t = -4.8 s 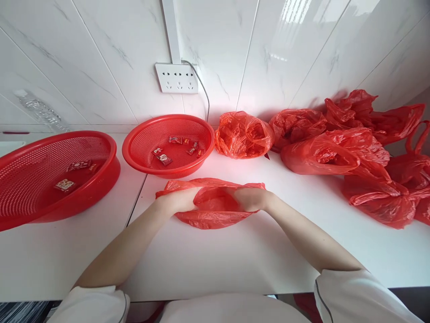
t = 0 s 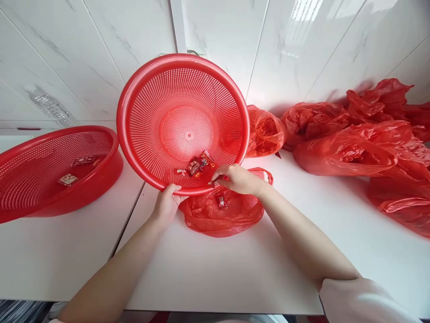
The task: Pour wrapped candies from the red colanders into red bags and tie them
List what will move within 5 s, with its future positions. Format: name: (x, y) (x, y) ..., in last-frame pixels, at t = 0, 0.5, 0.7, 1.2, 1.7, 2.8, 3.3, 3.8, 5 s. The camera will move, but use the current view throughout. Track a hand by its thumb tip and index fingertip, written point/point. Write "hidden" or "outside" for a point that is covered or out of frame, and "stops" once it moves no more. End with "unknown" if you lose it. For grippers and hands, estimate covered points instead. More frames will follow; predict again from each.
red plastic colander: (183, 126) (198, 123) (198, 122) (188, 121) (191, 125) (184, 124) (183, 125) (196, 125) (199, 130)
red candy with yellow lettering: hidden hidden (218, 168) (222, 168) (236, 200) stops
small red and silver candy: (181, 171) (181, 171) (181, 171) (181, 171) (181, 171) (226, 161) (228, 196) (229, 221) (229, 221)
right hand: (220, 181)/(212, 184) (222, 172)/(216, 167) (224, 173)/(216, 174) (229, 162)/(225, 161) (227, 170)/(220, 171) (230, 163)/(224, 162) (228, 174)/(224, 180) (216, 188)/(205, 182) (205, 189)/(200, 185)

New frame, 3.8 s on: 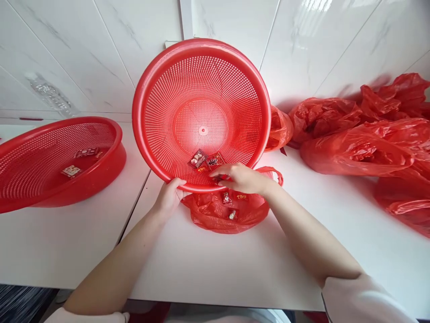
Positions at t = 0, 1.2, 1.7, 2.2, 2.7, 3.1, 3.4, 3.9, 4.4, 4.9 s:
red plastic colander: (202, 117) (205, 123) (198, 120) (211, 123) (197, 120) (201, 124) (227, 124) (233, 129) (214, 119) (183, 133)
red candy with yellow lettering: (202, 169) (212, 176) (229, 173) (235, 206) (235, 206) hidden hidden hidden hidden hidden
red candy packet with black and white label: (215, 161) (215, 161) (215, 161) (221, 170) (227, 167) (241, 210) stops
dark red candy packet: (198, 159) (198, 159) (198, 159) (198, 159) (198, 159) (198, 159) (211, 168) (212, 172) (232, 169) (223, 200)
left hand: (187, 180)/(190, 173) (191, 181)/(196, 168) (186, 178)/(190, 164) (190, 182)/(195, 171) (184, 178)/(190, 171) (190, 180)/(196, 171) (197, 185)/(204, 173) (199, 188)/(203, 176) (177, 174)/(182, 172) (163, 169)/(166, 167)
right hand: (220, 183)/(208, 177) (209, 184)/(204, 180) (227, 166)/(221, 168) (222, 180)/(215, 172) (232, 165)/(228, 170) (232, 167)/(228, 171) (216, 179)/(207, 168) (217, 175)/(204, 170) (239, 176)/(229, 172) (236, 173)/(223, 153)

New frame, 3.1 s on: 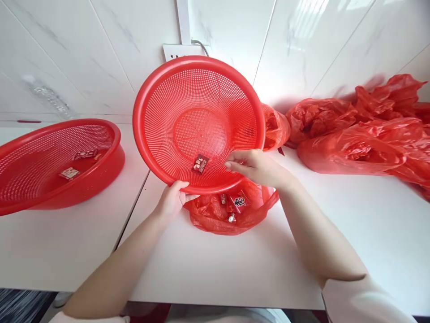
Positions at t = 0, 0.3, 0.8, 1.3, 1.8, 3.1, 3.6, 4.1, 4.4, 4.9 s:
red plastic colander: (199, 126) (225, 125) (231, 130) (212, 120) (182, 135) (220, 37) hidden outside outside outside
red plastic colander: (59, 165) (59, 165) (59, 165) (59, 165) (59, 165) (105, 144) (135, 141) (166, 139) (170, 136) (170, 136)
dark red candy packet: (200, 164) (210, 169) (211, 172) (230, 170) (222, 201) stops
left hand: (189, 181)/(195, 172) (195, 186)/(203, 174) (198, 189)/(202, 177) (176, 176)/(181, 173) (162, 171)/(165, 169) (139, 173)/(119, 164) unknown
right hand: (230, 168)/(226, 171) (215, 180)/(206, 169) (216, 176)/(202, 171) (237, 177)/(227, 173) (235, 174)/(221, 154) (278, 125)/(296, 103) (202, 160)/(213, 135) (74, 212)/(88, 188) (77, 199)/(85, 176) (79, 196)/(79, 189)

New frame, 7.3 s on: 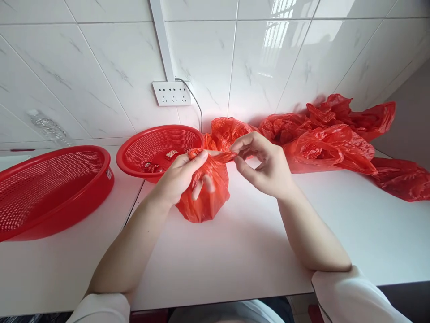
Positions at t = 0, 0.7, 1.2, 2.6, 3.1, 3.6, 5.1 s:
red plastic bag: (204, 193) (200, 194) (213, 196) (287, 201) (390, 192) stops
left hand: (208, 154)/(220, 162) (213, 178)/(215, 184) (196, 157)/(194, 167) (188, 173)/(177, 181) (191, 176)/(185, 182) (190, 182)/(183, 188) (190, 147)/(204, 159)
right hand: (237, 162)/(230, 156) (219, 161)/(205, 151) (240, 162)/(235, 159) (287, 188)/(291, 189) (359, 153)/(360, 150) (218, 160)/(217, 155) (216, 173)/(212, 177)

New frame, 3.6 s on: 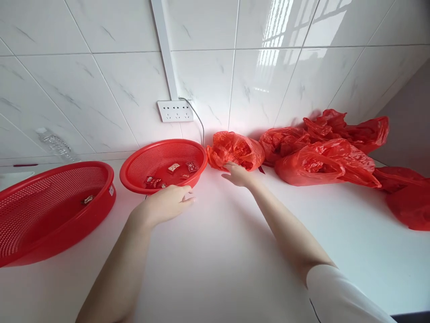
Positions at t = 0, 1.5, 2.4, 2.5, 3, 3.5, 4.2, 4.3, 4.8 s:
red plastic bag: hidden (219, 185) (207, 201) (217, 204) (215, 211) (209, 215) (206, 221) (206, 221) (207, 241)
left hand: (196, 200)/(189, 205) (198, 165)/(211, 175) (210, 217)/(211, 218) (209, 219)/(205, 228) (212, 215)/(199, 220) (187, 229)/(190, 220) (181, 195)/(182, 203) (164, 190)/(165, 213) (151, 189)/(161, 193)
right hand: (223, 174)/(221, 168) (224, 192)/(220, 195) (230, 189)/(222, 186) (237, 188)/(235, 186) unknown

